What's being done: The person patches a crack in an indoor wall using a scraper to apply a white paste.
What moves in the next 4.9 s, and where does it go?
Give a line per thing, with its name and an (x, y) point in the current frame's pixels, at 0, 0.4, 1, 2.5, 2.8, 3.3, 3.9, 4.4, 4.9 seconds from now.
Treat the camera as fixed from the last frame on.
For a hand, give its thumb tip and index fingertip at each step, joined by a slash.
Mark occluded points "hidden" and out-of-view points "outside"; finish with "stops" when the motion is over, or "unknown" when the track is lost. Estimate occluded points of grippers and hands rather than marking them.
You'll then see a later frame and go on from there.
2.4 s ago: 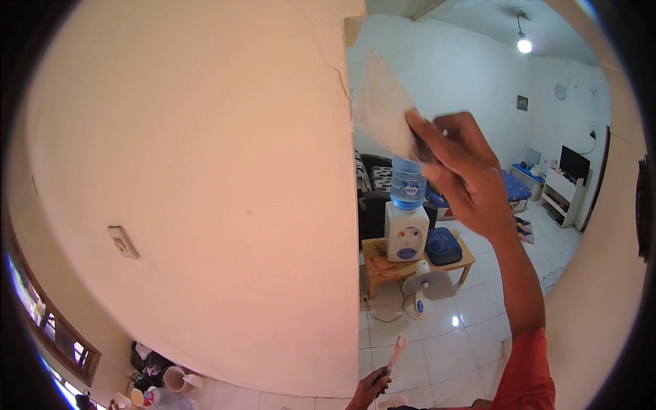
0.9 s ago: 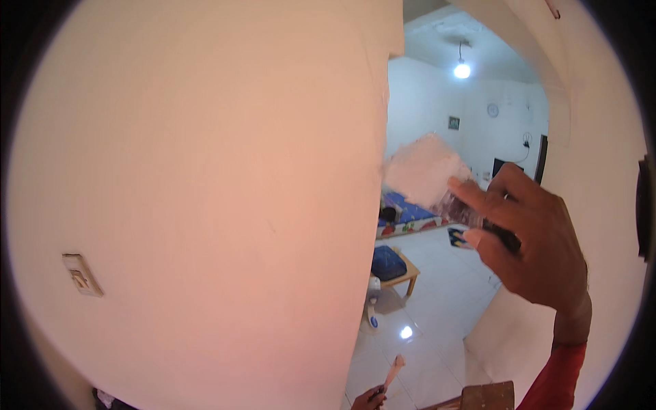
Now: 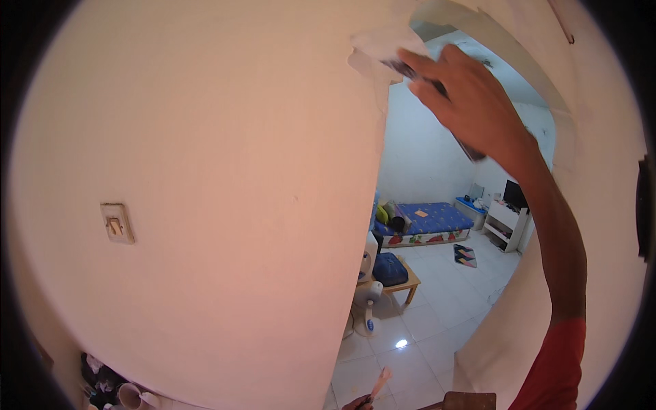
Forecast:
wide putty scraper: (402, 61) (405, 156) (377, 154) (418, 131) (412, 158) (408, 168) (417, 109) (416, 92) (438, 65)
narrow putty scraper: (378, 386) (365, 394) (342, 397) (326, 396) (324, 396) (323, 394) (320, 392) (323, 387) (325, 391)
left hand: (369, 407)/(370, 394) outside/(354, 402) outside/(331, 408) outside/(318, 405) outside/(317, 407) outside/(316, 403) stops
right hand: (425, 89)/(413, 61) (422, 181)/(414, 148) (365, 187)/(376, 154) (433, 158)/(428, 143) (424, 182)/(415, 162) (426, 196)/(416, 172) (436, 132)/(422, 109) (445, 103)/(421, 85) (456, 95)/(446, 66)

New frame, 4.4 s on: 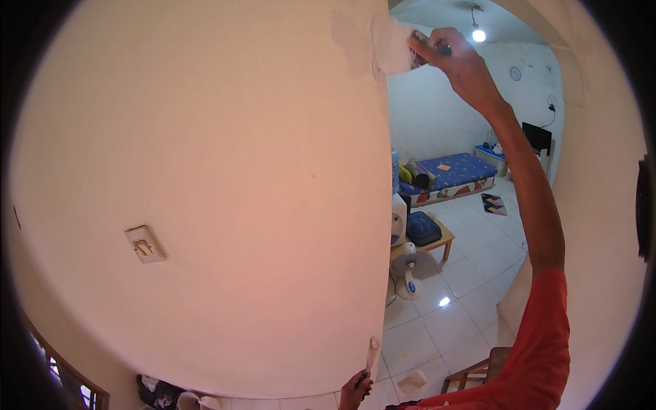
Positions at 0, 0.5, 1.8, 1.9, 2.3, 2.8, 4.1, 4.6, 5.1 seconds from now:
wide putty scraper: (408, 48) (423, 18) (386, 29) (381, 28) (388, 188) (404, 227) (464, 286) (450, 304) (443, 291)
narrow putty scraper: (371, 358) (373, 361) (388, 364) (387, 363) (392, 361) (391, 359) (408, 328) stops
left hand: (368, 378)/(367, 370) (369, 380)/(367, 372) (379, 382)/(382, 374) (379, 382)/(382, 374) (382, 381)/(385, 373) (383, 378)/(385, 369) (385, 352)/(394, 345) (389, 348)/(399, 342) (385, 349)/(391, 341)
right hand: (441, 54)/(411, 41) (449, 44)/(432, 17) (383, 42)/(391, 31) (376, 32)/(389, 30) (414, 207)/(406, 180) (428, 243)/(421, 211) (476, 303)/(469, 295) (463, 312)/(455, 299) (461, 302)/(453, 290)

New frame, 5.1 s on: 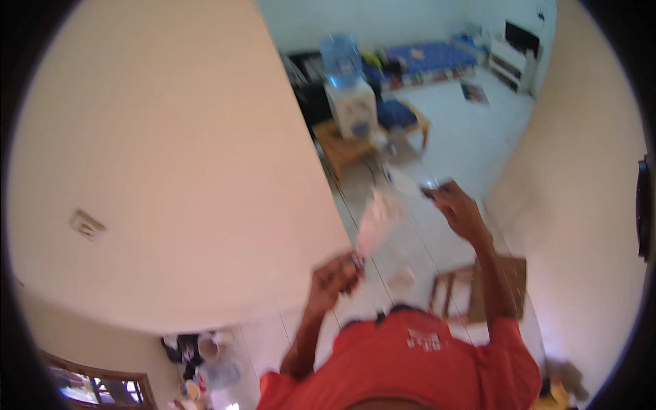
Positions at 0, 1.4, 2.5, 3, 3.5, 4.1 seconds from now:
wide putty scraper: (415, 188) (299, 8) outside (389, 107) (416, 156) (435, 147)
narrow putty scraper: (371, 232) (333, 258) (347, 256) (343, 238) (364, 180) (364, 164)
left hand: (349, 266)/(357, 254) (329, 287)/(332, 278) (342, 281)/(347, 280) (343, 265)/(346, 260) (364, 213)/(364, 203) (369, 197)/(366, 185)
right hand: (439, 202)/(428, 186) (336, 22)/(317, 9) outside (415, 124)/(404, 108) (442, 175)/(430, 156) (451, 163)/(444, 157)

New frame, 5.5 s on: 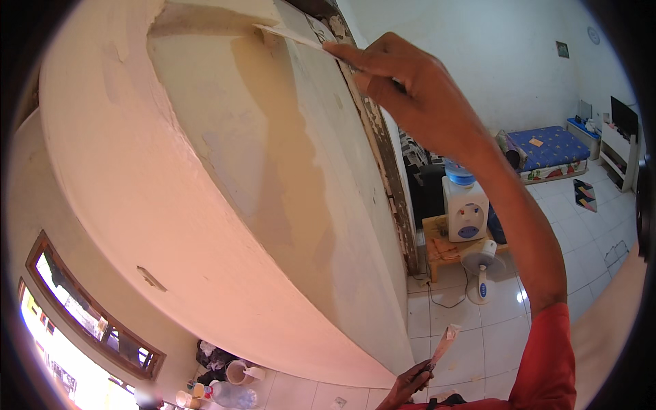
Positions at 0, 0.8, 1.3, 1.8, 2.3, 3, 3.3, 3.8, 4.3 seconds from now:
wide putty scraper: (311, 43) (309, 48) (336, 121) (314, 130) (307, 63) (308, 66) (351, 185) (342, 208) (344, 194)
narrow putty scraper: (442, 348) (442, 349) (442, 350) (447, 355) (444, 354) (444, 357) stops
right hand: (360, 79)/(333, 48) (361, 87)/(336, 52) (385, 156)/(361, 124) (344, 189)/(330, 139) (355, 107)/(337, 72) (351, 107)/(333, 76) (403, 215)/(378, 185) (363, 258)/(351, 216) (380, 238)/(369, 206)

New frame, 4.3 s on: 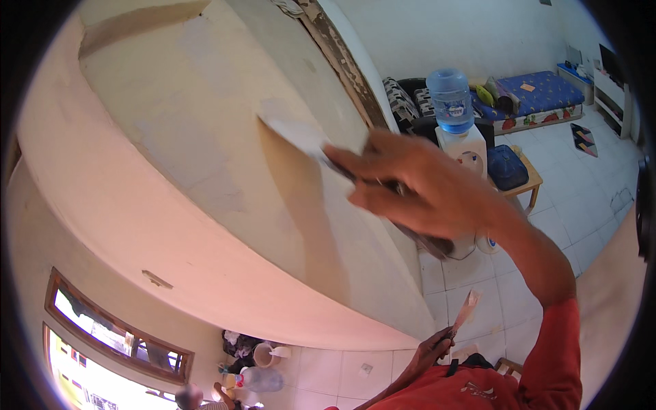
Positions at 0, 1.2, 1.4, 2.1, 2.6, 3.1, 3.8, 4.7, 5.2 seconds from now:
wide putty scraper: (316, 150) (343, 188) (348, 104) (337, 136) (333, 191) (330, 155) (298, 131) (513, 240) (518, 214)
narrow putty scraper: (463, 314) (465, 312) (468, 310) (467, 312) (466, 315) (467, 314) (465, 309) (466, 262) (454, 258)
left hand: (446, 341)/(450, 329) (447, 338)/(453, 325) (451, 336)/(455, 323) (448, 338)/(452, 325) (448, 341)/(453, 329) (449, 341)/(453, 328) (449, 335)/(453, 323) (456, 297)/(458, 276) (446, 296)/(448, 280)
right hand: (363, 191)/(347, 158) (395, 225)/(365, 192) (376, 140)/(359, 119) (389, 184)/(356, 154) (360, 249)/(344, 197) (370, 196)/(358, 170) (334, 197)/(314, 142) (540, 265)/(527, 243) (535, 243)/(526, 214)

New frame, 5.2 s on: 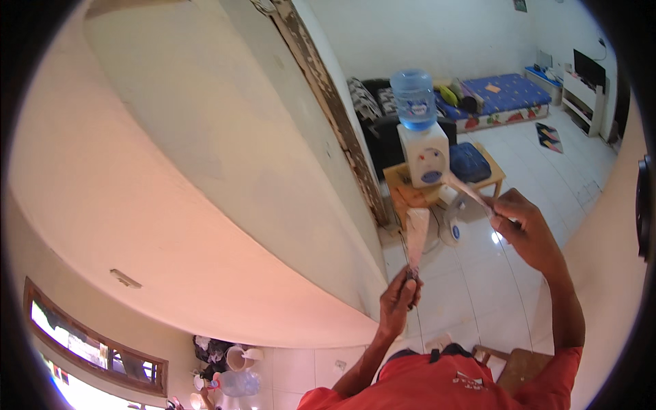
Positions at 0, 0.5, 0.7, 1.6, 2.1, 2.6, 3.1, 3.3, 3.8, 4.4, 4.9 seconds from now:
wide putty scraper: (475, 197) (270, 72) (271, 147) (284, 92) (347, 111) (322, 142) (316, 141) (315, 87) (344, 142) (266, 62) (322, 134)
narrow putty scraper: (416, 246) (424, 270) (422, 277) (422, 282) (423, 283) (421, 282) (425, 283) (427, 281) (423, 284) (429, 284) (428, 289)
left hand: (411, 283)/(412, 267) (415, 304)/(416, 290) (414, 304)/(416, 290) (414, 311)/(415, 298) (414, 313)/(415, 301) (414, 311)/(416, 299) (415, 312)/(417, 301) (416, 311)/(418, 300) (412, 313)/(415, 302) (417, 313)/(420, 301) (415, 318)/(419, 306)
right hand: (494, 223)/(483, 197) (302, 117)/(292, 91) (310, 199)/(290, 162) (336, 118)/(309, 97) (369, 143)/(346, 116) (356, 174)/(337, 143) (363, 151)/(336, 128) (349, 119)/(326, 96) (366, 164)/(345, 141) (307, 60)/(316, 82) (377, 144)/(351, 128)

